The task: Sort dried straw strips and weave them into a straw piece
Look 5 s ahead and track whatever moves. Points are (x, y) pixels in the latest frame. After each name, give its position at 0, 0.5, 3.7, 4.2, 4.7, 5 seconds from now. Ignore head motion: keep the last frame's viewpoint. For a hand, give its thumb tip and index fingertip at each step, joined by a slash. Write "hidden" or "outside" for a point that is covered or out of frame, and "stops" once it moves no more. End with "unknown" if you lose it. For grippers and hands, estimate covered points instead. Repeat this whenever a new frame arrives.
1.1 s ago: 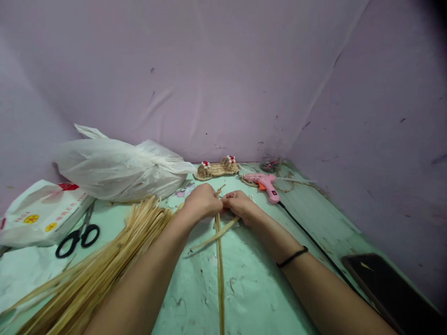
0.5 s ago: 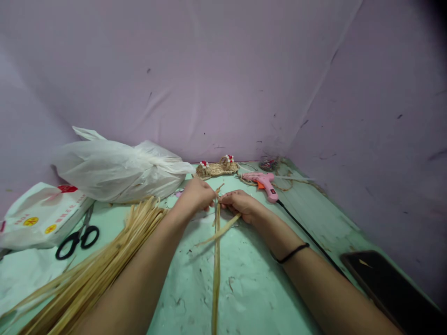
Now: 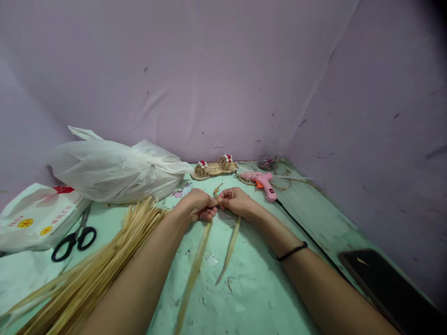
partly braided straw piece: (208, 226) (207, 222) (220, 304) (216, 271) (212, 243) (210, 227)
single dried straw strip: hidden hidden hidden hidden (249, 222) (264, 225)
left hand: (215, 205)/(218, 207) (217, 208)/(216, 208) (225, 196)/(223, 198) unknown
right hand: (219, 203)/(220, 206) (224, 205)/(226, 209) (180, 228)/(183, 221) (172, 222)/(171, 223) (215, 167)/(223, 172) (227, 194)/(230, 196)

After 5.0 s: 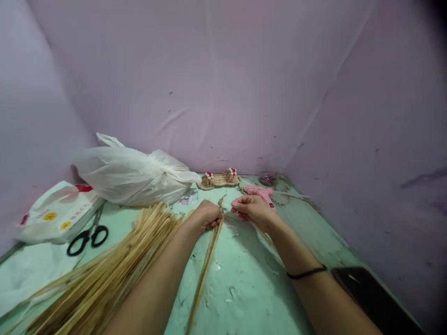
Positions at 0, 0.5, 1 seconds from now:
single dried straw strip: (265, 236) (232, 220) hidden
right hand: (233, 205)/(235, 207) (227, 217)/(230, 214) (226, 221)/(226, 219)

